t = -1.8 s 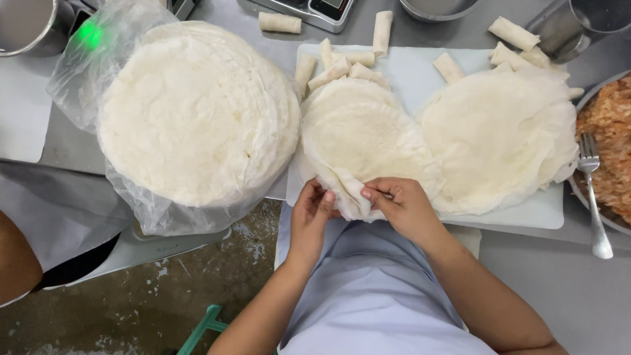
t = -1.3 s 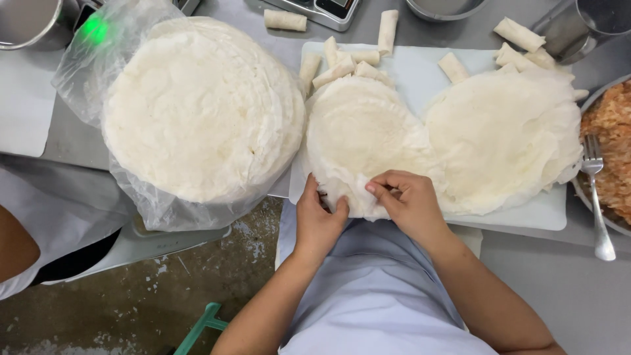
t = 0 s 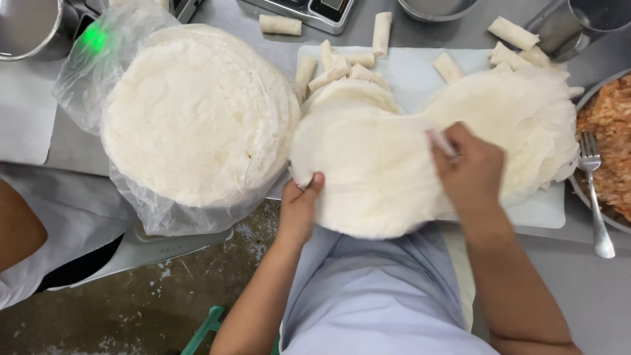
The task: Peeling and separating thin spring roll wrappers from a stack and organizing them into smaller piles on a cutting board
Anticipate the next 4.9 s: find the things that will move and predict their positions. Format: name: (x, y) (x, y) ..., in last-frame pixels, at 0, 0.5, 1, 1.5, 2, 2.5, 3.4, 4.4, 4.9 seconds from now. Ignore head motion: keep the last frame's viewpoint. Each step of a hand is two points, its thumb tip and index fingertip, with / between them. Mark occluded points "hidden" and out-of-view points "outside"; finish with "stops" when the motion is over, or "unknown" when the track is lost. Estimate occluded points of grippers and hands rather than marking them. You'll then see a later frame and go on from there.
small stack of spring roll wrappers: (357, 163) (354, 148) (353, 147) (352, 147) (355, 153) (357, 153) (355, 147) (359, 144) (353, 153)
thin round wrapper: (380, 168) (500, 135) (500, 135) (500, 135) (500, 135) hidden hidden hidden hidden
thin round wrapper: hidden (355, 148) (354, 153) (353, 154) (363, 156) (513, 134) (510, 130) hidden hidden
thin round wrapper: hidden hidden hidden hidden hidden (357, 153) (351, 169) (505, 135) (505, 135)
thin round wrapper: hidden hidden hidden hidden hidden hidden hidden (344, 164) (354, 178)
left hand: (320, 170)/(325, 166) (296, 183)/(307, 172) (307, 190)/(321, 181) (331, 200)/(325, 184) (345, 194)/(354, 179) (312, 193)/(314, 174) (347, 202)/(331, 180) (331, 207)/(332, 188) (326, 212)/(322, 191)
right hand: (431, 143)/(442, 148) (418, 149)/(454, 127) (330, 210)/(336, 203) (364, 180)/(365, 172) (357, 181)/(385, 144) (532, 107)/outside (356, 201)/(357, 176) (332, 223)/(348, 200) (390, 180)/(395, 145)

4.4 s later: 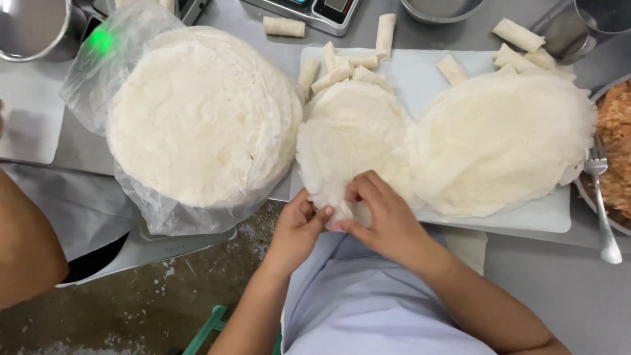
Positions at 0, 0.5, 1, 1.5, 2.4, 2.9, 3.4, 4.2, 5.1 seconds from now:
small stack of spring roll wrappers: (360, 146) (348, 157) (342, 149) (343, 150) (345, 148) (355, 148) stops
thin round wrapper: (345, 166) (355, 180) (465, 153) (522, 137) (514, 128) (514, 128) hidden hidden hidden
thin round wrapper: hidden hidden hidden (354, 153) (344, 159) (427, 175) (414, 145) (505, 138) (514, 138)
thin round wrapper: hidden hidden hidden hidden hidden hidden hidden (369, 116) (371, 146)
left hand: (333, 209)/(334, 189) (327, 214)/(324, 192) (320, 179)/(321, 162) (307, 196)/(312, 179) (330, 198)/(325, 178) (315, 204)/(332, 178) (356, 179)/(356, 182) (346, 126)/(360, 120) (319, 153)/(327, 155)
right hand: (333, 224)/(349, 202) (391, 182)/(397, 147) (509, 123)/(547, 150) (496, 126)/(525, 112) (358, 181)/(364, 174) (493, 156)/(496, 146) (409, 156)/(411, 95) (431, 141)/(445, 111) (400, 142)/(430, 90)

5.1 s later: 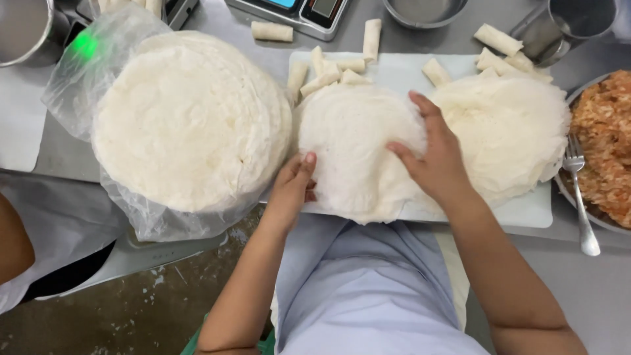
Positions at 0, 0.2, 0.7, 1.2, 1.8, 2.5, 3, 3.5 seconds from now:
thin round wrapper: (360, 148) (347, 152) (343, 164) (372, 167) (484, 137) hidden hidden hidden
thin round wrapper: hidden hidden hidden (331, 174) (402, 232) (445, 162) stops
thin round wrapper: hidden hidden hidden hidden hidden (337, 154) (348, 147) (550, 120)
left hand: (309, 156)/(318, 158) (327, 195)/(316, 172) (345, 191)/(329, 168) (309, 165)/(317, 185) (351, 217)/(369, 221) (308, 211)/(310, 189) (327, 210)/(328, 187) (311, 176)/(306, 161)
right hand: (388, 143)/(416, 93) (342, 197)/(346, 181) (350, 191)/(355, 185) (391, 145)/(405, 161) (433, 211)/(468, 213) (363, 205)/(362, 207) (341, 202)/(346, 198) (468, 174)/(464, 168)

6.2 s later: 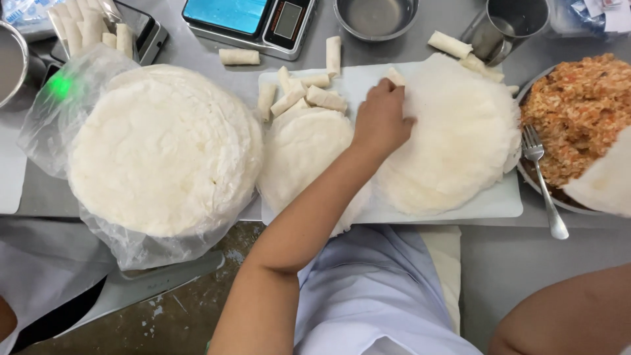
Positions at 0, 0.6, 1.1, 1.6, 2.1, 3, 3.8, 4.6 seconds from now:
thin round wrapper: (603, 177) (315, 169) (316, 172) (312, 177) (305, 167) (350, 181) (433, 141) hidden
thin round wrapper: hidden hidden hidden hidden hidden (322, 193) (279, 202) (435, 140)
left hand: (412, 125)/(405, 92) (276, 197)/(293, 180) (307, 186)/(305, 192) (303, 186)/(300, 191) (308, 187)/(311, 181) (299, 197)/(305, 171) (266, 207)/(274, 213) (297, 225)/(299, 233)
right hand: (596, 189)/(583, 175) (302, 226)/(307, 195) (328, 198)/(333, 183) (337, 185)/(341, 184) (328, 197)/(329, 174) (381, 161)/(395, 145) (422, 152)/(476, 102) (306, 230)/(306, 222)

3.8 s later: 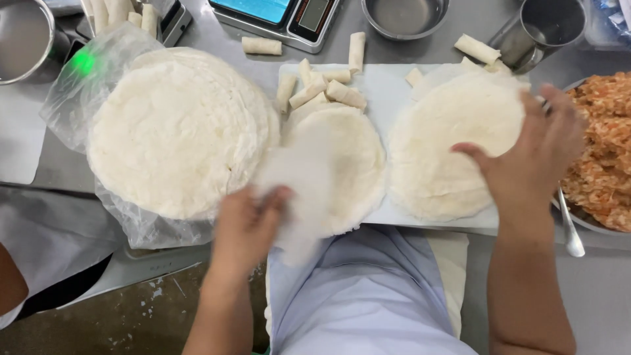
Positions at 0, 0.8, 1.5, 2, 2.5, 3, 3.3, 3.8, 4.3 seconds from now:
small stack of spring roll wrappers: (337, 166) (328, 157) (347, 180) (334, 180) (323, 164) (345, 168) (353, 166) (343, 163) (334, 157)
thin round wrapper: (296, 192) (463, 141) (463, 141) (463, 141) hidden hidden hidden hidden hidden
thin round wrapper: hidden (329, 159) (339, 180) (353, 174) (468, 140) (473, 144) (473, 144) hidden hidden
thin round wrapper: hidden hidden hidden hidden (323, 164) (351, 168) (360, 166) (494, 156) (471, 143)
thin round wrapper: hidden hidden hidden hidden hidden hidden hidden (345, 163) (334, 153)
left hand: (284, 196)/(291, 203) (310, 218)/(312, 226) (313, 203)/(321, 199) (313, 192)/(312, 185) (272, 196)/(288, 170) (348, 210)/(324, 165) (351, 201)/(336, 163) (309, 182)/(300, 157) (326, 207)/(324, 177)
right hand: (446, 153)/(508, 106) (321, 222)/(322, 215) (321, 224)/(340, 189) (379, 182)/(376, 183) (497, 127)/(518, 108) (363, 184)/(365, 196) (351, 201)/(367, 175) (521, 177)/(538, 169) (357, 191)/(350, 170)

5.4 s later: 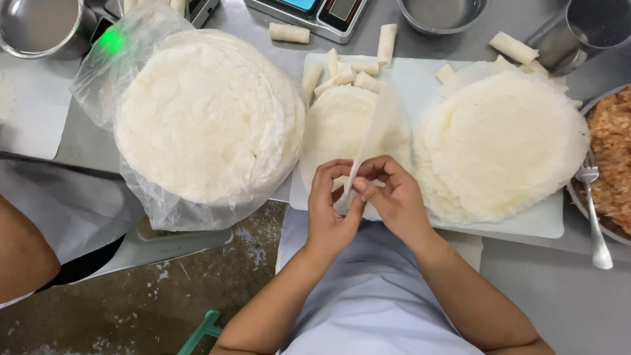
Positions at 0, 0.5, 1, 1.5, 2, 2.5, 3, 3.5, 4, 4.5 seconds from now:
thin round wrapper: (370, 148) (365, 143) (373, 151) (397, 150) (398, 115) (401, 114) (378, 131) (361, 123) (386, 145) (394, 125)
left hand: (366, 190)/(352, 172) (356, 185)/(357, 185) (383, 200)/(354, 172) (376, 202)/(386, 171) (377, 180)/(378, 125) (371, 150)/(376, 126) (371, 167)/(362, 168) (362, 166)/(349, 147) (363, 157)/(357, 139) (347, 114)/(336, 127)
right hand: (357, 177)/(360, 170) (351, 186)/(367, 174) (375, 177)/(373, 180) (407, 169)/(400, 169) (396, 159)/(396, 151) (376, 157)/(373, 161) (388, 149)/(388, 164) (387, 151)/(381, 142) (402, 146)/(412, 136) (437, 105)/(452, 127)

